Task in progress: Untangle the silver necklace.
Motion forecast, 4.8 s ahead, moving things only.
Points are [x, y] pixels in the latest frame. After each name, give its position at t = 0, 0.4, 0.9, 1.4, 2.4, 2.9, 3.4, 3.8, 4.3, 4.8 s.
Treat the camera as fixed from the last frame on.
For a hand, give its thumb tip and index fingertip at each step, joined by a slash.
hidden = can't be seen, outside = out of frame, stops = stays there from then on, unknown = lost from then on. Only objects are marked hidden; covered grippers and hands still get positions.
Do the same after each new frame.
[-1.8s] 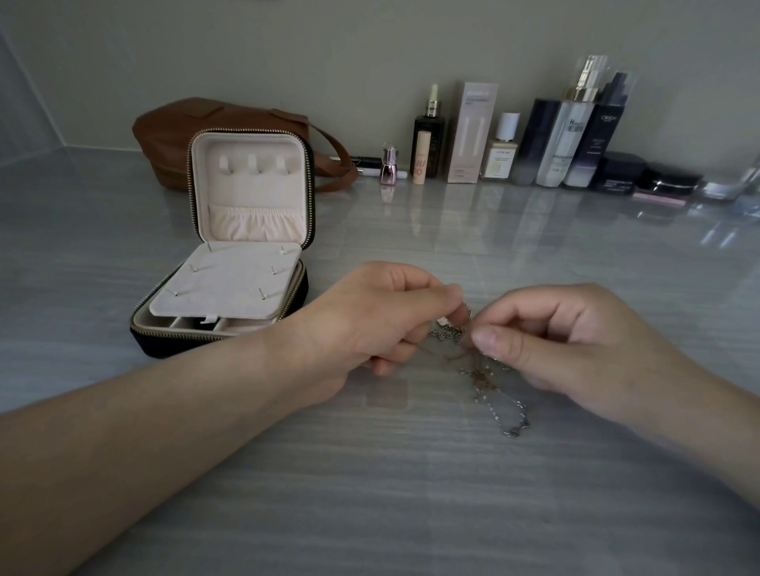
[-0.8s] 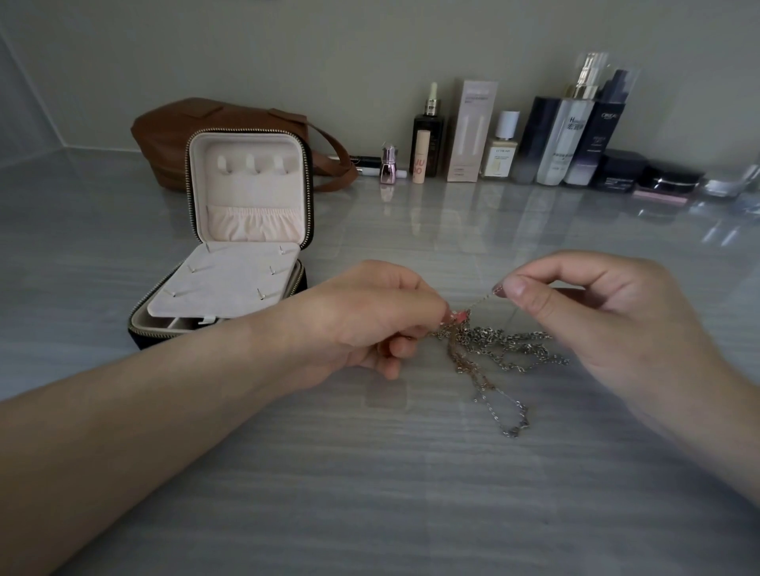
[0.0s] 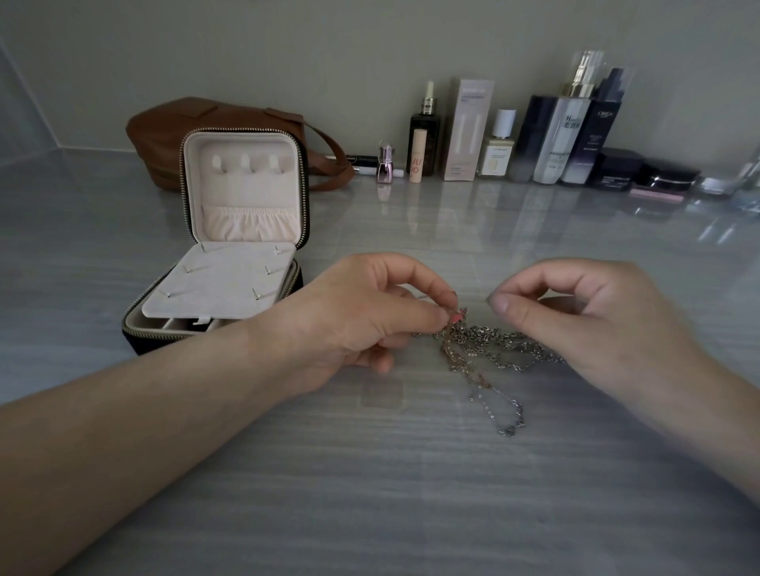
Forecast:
thin silver necklace: [481, 380] [482, 378] [474, 374] [482, 363] [484, 361] [473, 367] [470, 368] [482, 365] [485, 358] [495, 350]
gold necklace with dark pendant: [455, 353] [456, 353] [456, 347] [452, 337] [472, 337] [469, 338] [470, 341] [475, 335] [481, 326] [487, 326]
left hand: [457, 330]/[458, 315] [446, 299]/[457, 304] [444, 294]/[464, 305] [437, 273]/[457, 289] [456, 323]/[459, 328] [460, 326]/[462, 327] [467, 326]/[464, 334] [469, 332]/[463, 335] [467, 318]/[459, 322] [467, 315]/[460, 321]
right hand: [482, 302]/[485, 312] [486, 286]/[494, 294] [482, 299]/[475, 312] [457, 330]/[462, 342] [484, 333]/[471, 349] [481, 312]/[465, 309] [492, 312]/[494, 325] [479, 323]/[486, 327] [486, 319]/[494, 314] [523, 337]/[543, 314]

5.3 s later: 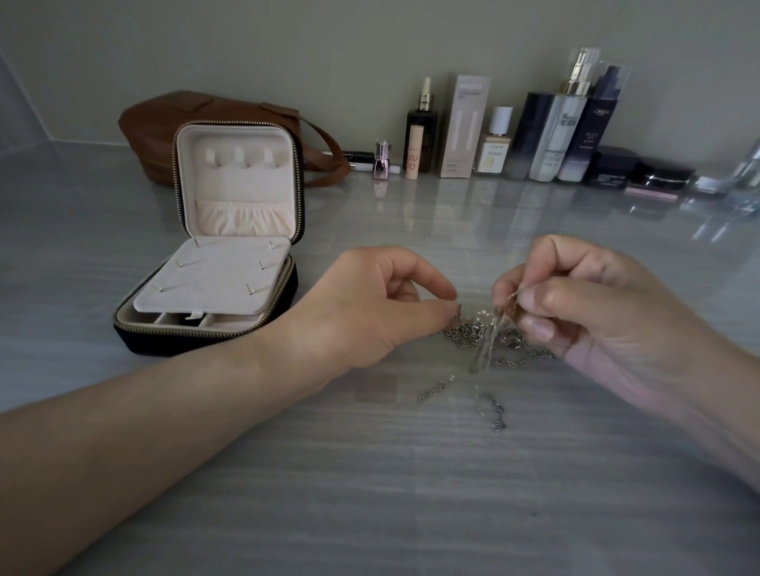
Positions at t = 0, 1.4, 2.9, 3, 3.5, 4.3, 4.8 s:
thin silver necklace: [493, 338] [510, 285] [511, 312] [513, 306] [509, 260] [548, 385] [534, 396]
gold necklace with dark pendant: [483, 336] [459, 346] [431, 329] [428, 330] [434, 333] [449, 372] [445, 367]
left hand: [459, 307]/[455, 304] [466, 317]/[466, 317] [433, 273]/[436, 279] [425, 271]/[432, 274] [433, 260]/[436, 260] [493, 333]/[505, 330] [446, 335]/[458, 332]
right hand: [518, 320]/[541, 306] [511, 300]/[543, 283] [533, 244]/[540, 270] [525, 245]/[543, 270] [547, 251]/[548, 275] [600, 362]/[619, 385] [582, 402]/[561, 382]

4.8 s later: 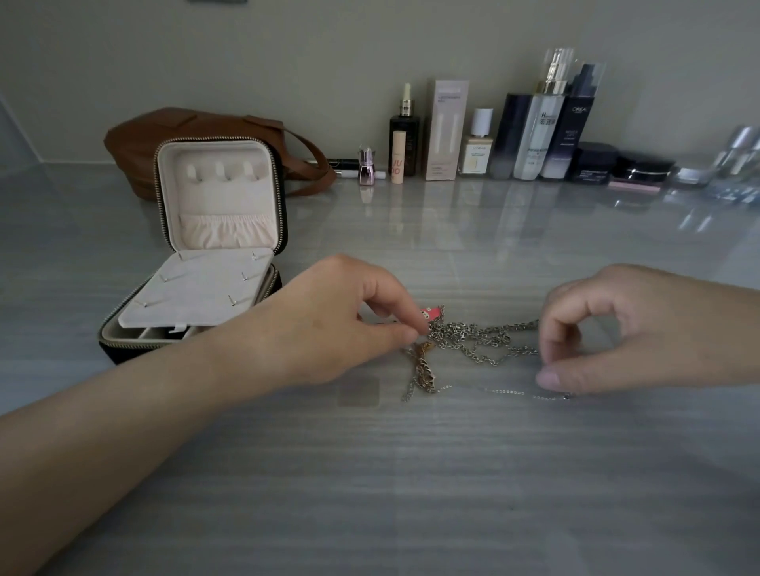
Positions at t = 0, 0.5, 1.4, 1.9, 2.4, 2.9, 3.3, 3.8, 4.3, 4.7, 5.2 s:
thin silver necklace: [511, 392] [437, 384] [444, 379] [440, 378] [480, 382] [466, 290] [471, 264] [495, 244] [483, 258] [491, 237] [507, 221]
gold necklace with dark pendant: [424, 368] [423, 373] [432, 359] [430, 358] [431, 358] [431, 358] [435, 358] [443, 336] [440, 315] [441, 322] [448, 321]
left hand: [426, 336]/[437, 333] [430, 352]/[432, 356] [436, 409]/[412, 388] [447, 405]/[417, 376] [377, 377]/[365, 382] [448, 315]/[458, 292] [454, 292]/[469, 295] [450, 260]/[439, 303] [419, 227]/[446, 280] [428, 252]/[425, 296] [426, 238]/[425, 274]
right hand: [552, 396]/[539, 378] [436, 394]/[435, 380] [482, 385]/[486, 382] [445, 378]/[430, 364] [472, 339]/[467, 328] [473, 308]/[462, 304] [479, 282]/[473, 284] [508, 248]/[504, 257] [497, 290]/[475, 273] [532, 242]/[503, 266] [546, 218]/[521, 248]

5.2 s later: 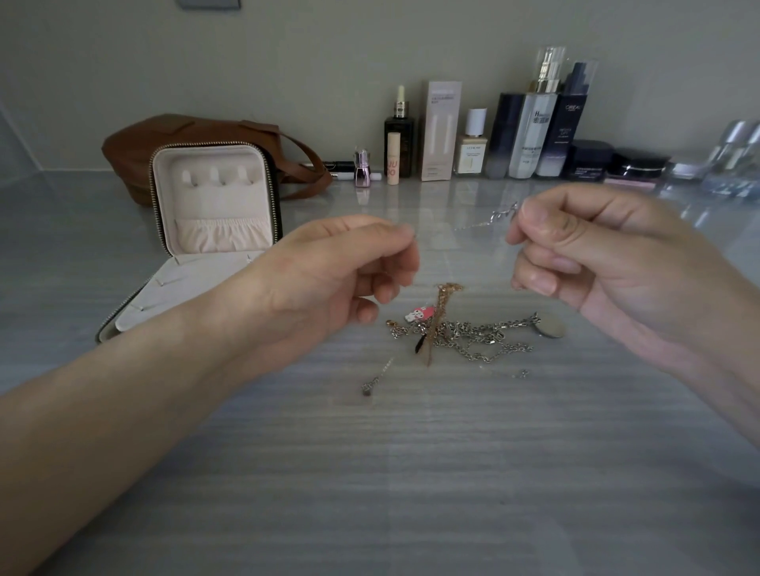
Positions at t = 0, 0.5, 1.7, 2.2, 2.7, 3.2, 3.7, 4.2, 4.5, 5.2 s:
thin silver necklace: [493, 219] [488, 205] [498, 186] [432, 274] [443, 293] [451, 278] [448, 284] [456, 278] [449, 286] [440, 293]
gold necklace with dark pendant: [436, 318] [436, 338] [427, 316] [420, 317] [416, 324] [422, 300] [421, 306] [430, 296] [429, 313] [411, 316]
left hand: [415, 237]/[414, 272] [447, 245]/[443, 268] [441, 300]/[447, 291] [433, 300]/[437, 294] [428, 296]/[431, 292] [426, 284]/[442, 292] [441, 270]/[444, 274] [418, 267]/[432, 269] [444, 278]/[438, 277] [417, 280]/[414, 286]
right hand: [530, 215]/[508, 245] [520, 208]/[496, 233] [484, 210]/[449, 185] [432, 275]/[413, 263] [436, 292]/[417, 267] [439, 263]/[430, 266] [433, 256]/[414, 249] [439, 253]/[425, 240] [434, 262]/[413, 256] [433, 281]/[418, 287]

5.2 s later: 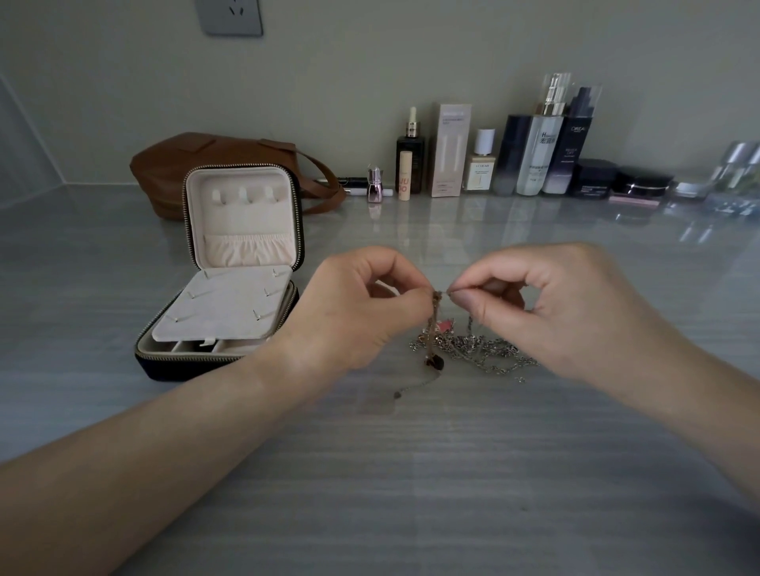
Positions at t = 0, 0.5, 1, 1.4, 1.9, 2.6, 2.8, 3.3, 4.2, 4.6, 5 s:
thin silver necklace: [461, 309] [466, 311] [467, 289] [499, 282] [513, 397] [530, 425] [517, 422] [513, 415] [515, 403] [520, 401] [521, 412]
gold necklace with dark pendant: [433, 330] [432, 328] [418, 337] [409, 329] [438, 365] [457, 381] [458, 383] [459, 379] [464, 385] [464, 384] [460, 378]
left hand: [437, 296]/[436, 302] [435, 299]/[434, 303] [423, 308]/[427, 313] [428, 298]/[428, 312] [448, 343]/[444, 344] [470, 374]/[459, 375] [463, 369]/[468, 373] [462, 368]/[463, 374] [500, 387]/[491, 360] [491, 375]/[488, 362] [481, 368]/[484, 360]
right hand: [455, 297]/[439, 302] [455, 295]/[439, 303] [486, 290]/[480, 298] [528, 259]/[532, 297] [527, 424]/[544, 418] [494, 378]/[478, 378] [477, 402]/[461, 389] [491, 389]/[477, 387] [491, 353]/[470, 346] [469, 351]/[464, 330] [491, 417]/[479, 382]

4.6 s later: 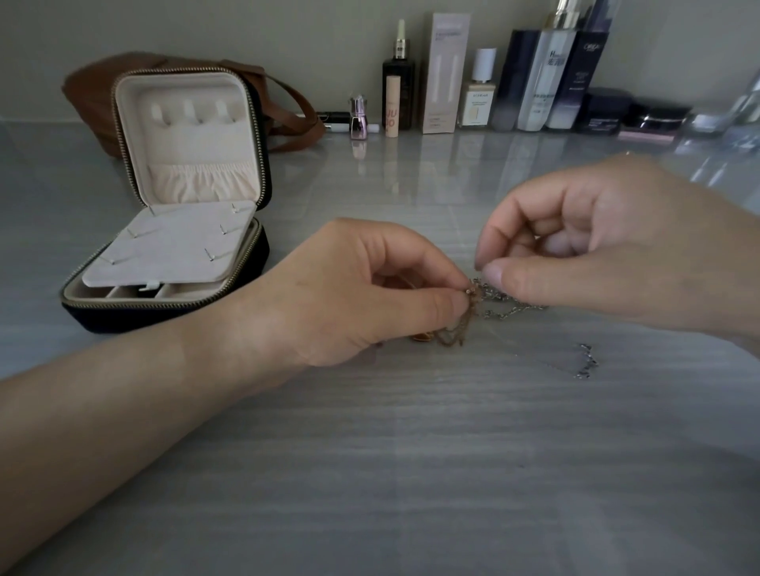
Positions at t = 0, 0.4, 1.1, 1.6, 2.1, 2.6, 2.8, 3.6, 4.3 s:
thin silver necklace: [522, 344] [525, 357] [525, 334] [517, 303] [526, 314] [521, 332] [516, 340] stops
gold necklace with dark pendant: [455, 327] [450, 320] [447, 312] [448, 301] [454, 315] [449, 315] [450, 315] [451, 323] [442, 317]
left hand: [488, 314]/[485, 301] [476, 306]/[479, 298] [457, 294]/[461, 294] [454, 272]/[457, 284] [477, 289]/[492, 276] [471, 292]/[486, 280] [481, 301]/[480, 283] [467, 312]/[459, 307] [482, 284]/[477, 278]
right hand: [462, 287]/[456, 263] [488, 363]/[474, 324] [494, 289]/[481, 298] [514, 284]/[497, 274] [504, 273]/[487, 267] [492, 299]/[467, 274] [457, 296]/[459, 265] [464, 294]/[472, 284] [470, 281]/[459, 285]

